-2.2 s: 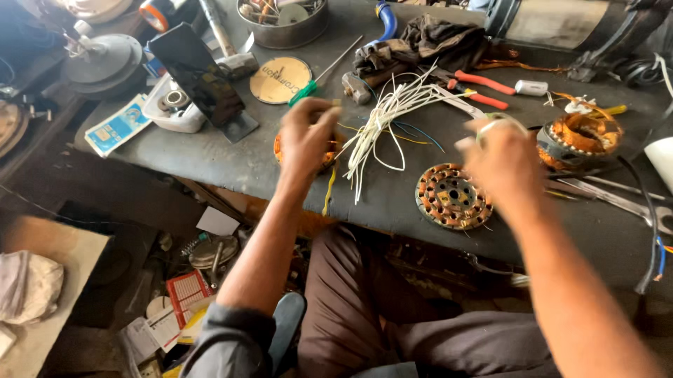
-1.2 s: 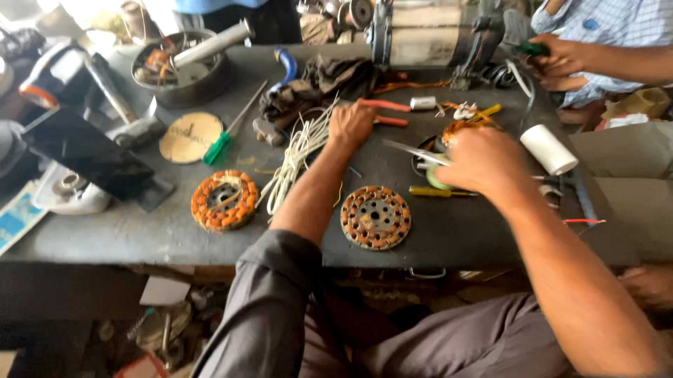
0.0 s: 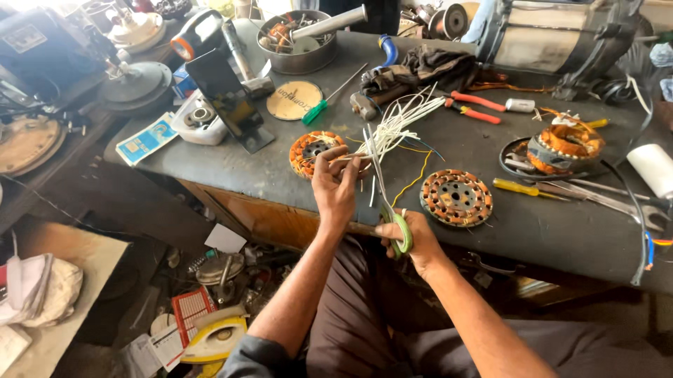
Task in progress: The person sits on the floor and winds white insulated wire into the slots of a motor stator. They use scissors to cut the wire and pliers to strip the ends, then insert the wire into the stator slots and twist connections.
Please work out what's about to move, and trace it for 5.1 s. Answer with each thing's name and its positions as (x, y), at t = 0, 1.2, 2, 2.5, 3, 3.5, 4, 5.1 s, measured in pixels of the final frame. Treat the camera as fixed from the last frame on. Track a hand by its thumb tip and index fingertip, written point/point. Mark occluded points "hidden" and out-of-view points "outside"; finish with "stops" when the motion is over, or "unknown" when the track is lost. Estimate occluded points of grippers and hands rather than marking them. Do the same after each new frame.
green-handled scissors: (389, 210) (409, 261) (518, 199) stops
short white sleeve piece: (350, 158) (328, 151) (475, 254) (486, 282) (525, 265) (576, 182) (555, 194) (527, 76)
yellow lead wire: (416, 178) (416, 178) (416, 178) (416, 178) (416, 178) (416, 178) (393, 194) (470, 138)
left hand: (354, 159)/(346, 149) (344, 150)/(330, 135) (461, 257)/(454, 233) (475, 285)/(477, 273) (464, 279)/(462, 270) (387, 195)/(407, 187) (429, 156)/(417, 155) (490, 111)/(495, 109)
right hand: (381, 228)/(383, 228) (412, 261)/(422, 248) (478, 260)/(483, 252) (483, 286)/(490, 280) (545, 265)/(547, 276) (574, 177)/(577, 176) (555, 191)/(556, 187) (521, 81)/(522, 83)

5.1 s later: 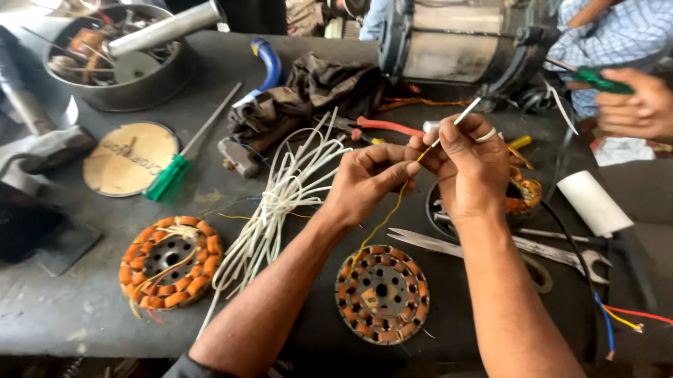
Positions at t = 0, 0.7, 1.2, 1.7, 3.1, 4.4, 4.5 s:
short white sleeve piece: (455, 121) (461, 127) (455, 133) (458, 136) (447, 145) (444, 151) (442, 153)
yellow lead wire: (393, 209) (398, 212) (394, 215) (393, 214) (372, 234) (365, 245) (366, 245)
left hand: (414, 168)/(418, 158) (415, 173)/(419, 164) (414, 173)/(417, 162) (412, 171)/(416, 160) (404, 169)/(402, 162) stops
right hand: (449, 129)/(450, 130) (447, 136)/(450, 136) (442, 137)/(446, 141) (444, 136)/(448, 141) (425, 150)/(433, 147) (420, 156)/(426, 155) (419, 157)/(424, 157)

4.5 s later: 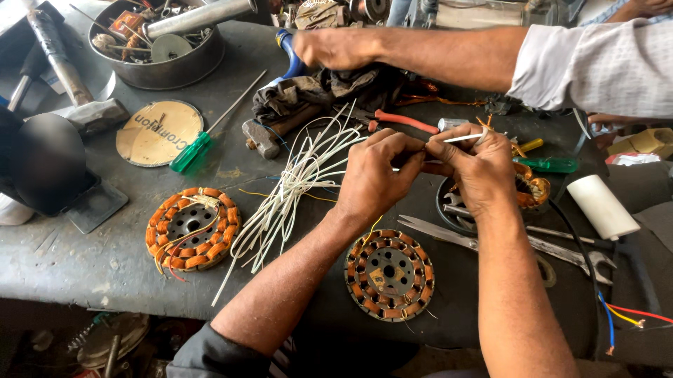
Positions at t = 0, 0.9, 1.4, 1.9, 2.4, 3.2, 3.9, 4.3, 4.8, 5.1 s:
short white sleeve piece: (456, 138) (457, 132) (456, 137) (455, 131) (449, 131) (453, 128) (438, 133) (416, 142) stops
yellow lead wire: (374, 224) (342, 241) (345, 238) hidden hidden hidden hidden hidden hidden hidden
left hand: (420, 156)/(420, 148) (420, 155)/(415, 151) (423, 154)/(416, 150) (416, 146)/(409, 145) (417, 148)/(413, 145) (417, 144)/(416, 140) (411, 149)/(421, 126) (415, 150)/(415, 130) (406, 142)/(403, 143) (408, 143)/(404, 142)
right hand: (433, 140)/(438, 140) (437, 138)/(439, 140) (434, 139)/(435, 144) (432, 135)/(433, 132) (435, 133)/(433, 135) (434, 130)/(432, 133) (425, 140)/(425, 138) (440, 137)/(438, 133) (444, 129)/(442, 130) (432, 142)/(430, 135)

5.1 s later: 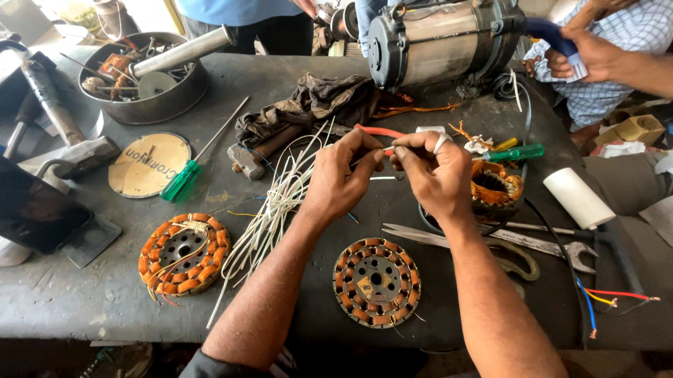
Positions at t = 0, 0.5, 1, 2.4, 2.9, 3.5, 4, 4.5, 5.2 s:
short white sleeve piece: (385, 150) (389, 154) hidden (366, 165) (376, 179) (419, 264) hidden hidden hidden
yellow lead wire: hidden hidden hidden hidden hidden (355, 210) (376, 221) (375, 221) (367, 218)
left hand: (379, 153)/(376, 152) (386, 156)/(382, 155) (385, 156)/(385, 154) (385, 162)/(377, 165) (393, 173)/(382, 170) (429, 275)/(436, 274) (423, 304)/(436, 302) (421, 308)/(433, 305) (416, 303)/(428, 300)
right hand: (402, 150)/(399, 144) (409, 147)/(406, 141) (399, 146)/(397, 143) (408, 153)/(403, 147) (408, 173)/(412, 177) (491, 217)/(489, 219) (448, 336)/(455, 314) (437, 325)/(442, 319) (456, 171)/(458, 154)

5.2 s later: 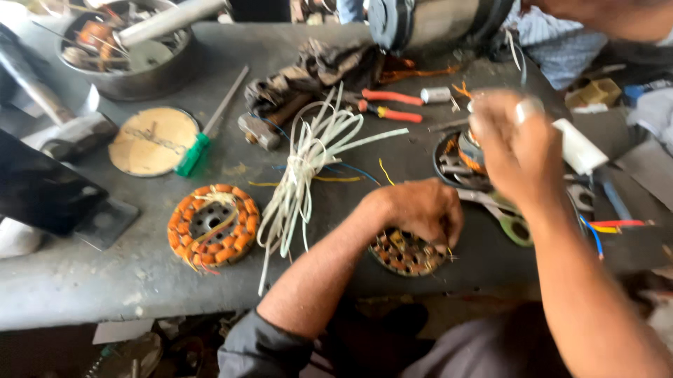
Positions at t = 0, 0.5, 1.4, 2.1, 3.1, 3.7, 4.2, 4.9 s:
right hand: (476, 119)/(477, 104) (415, 47)/outside (417, 60)/outside (414, 60)/outside (414, 62)/outside (412, 61)/outside (412, 61)/outside (446, 195)/(441, 169)

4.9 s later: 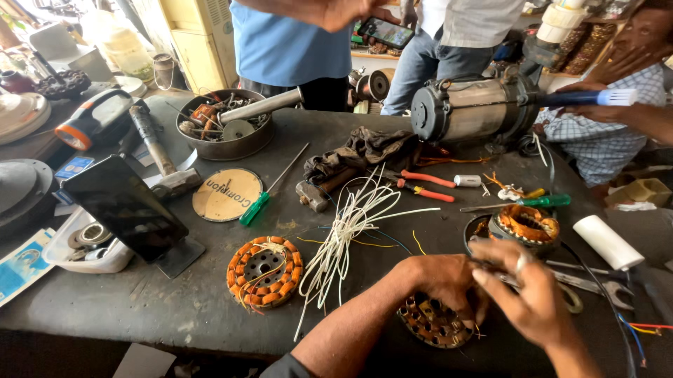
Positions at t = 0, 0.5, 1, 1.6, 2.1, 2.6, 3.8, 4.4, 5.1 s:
yellow lead wire: (419, 244) (381, 241) (412, 244) (418, 244) (414, 252) (411, 256) (415, 250) (419, 248) (418, 242)
left hand: (474, 328)/(482, 321) (461, 324)/(473, 324) (459, 321)/(468, 322) (459, 327)/(467, 325) (452, 330)/(461, 329) (447, 323)/(462, 321) (457, 327)/(468, 325) stops
right hand: (480, 275)/(475, 250) (396, 232)/(434, 184) (420, 152)/(491, 111) (418, 146)/(459, 101) (421, 157)/(459, 111) (426, 148)/(469, 105) (424, 157)/(461, 109) stops

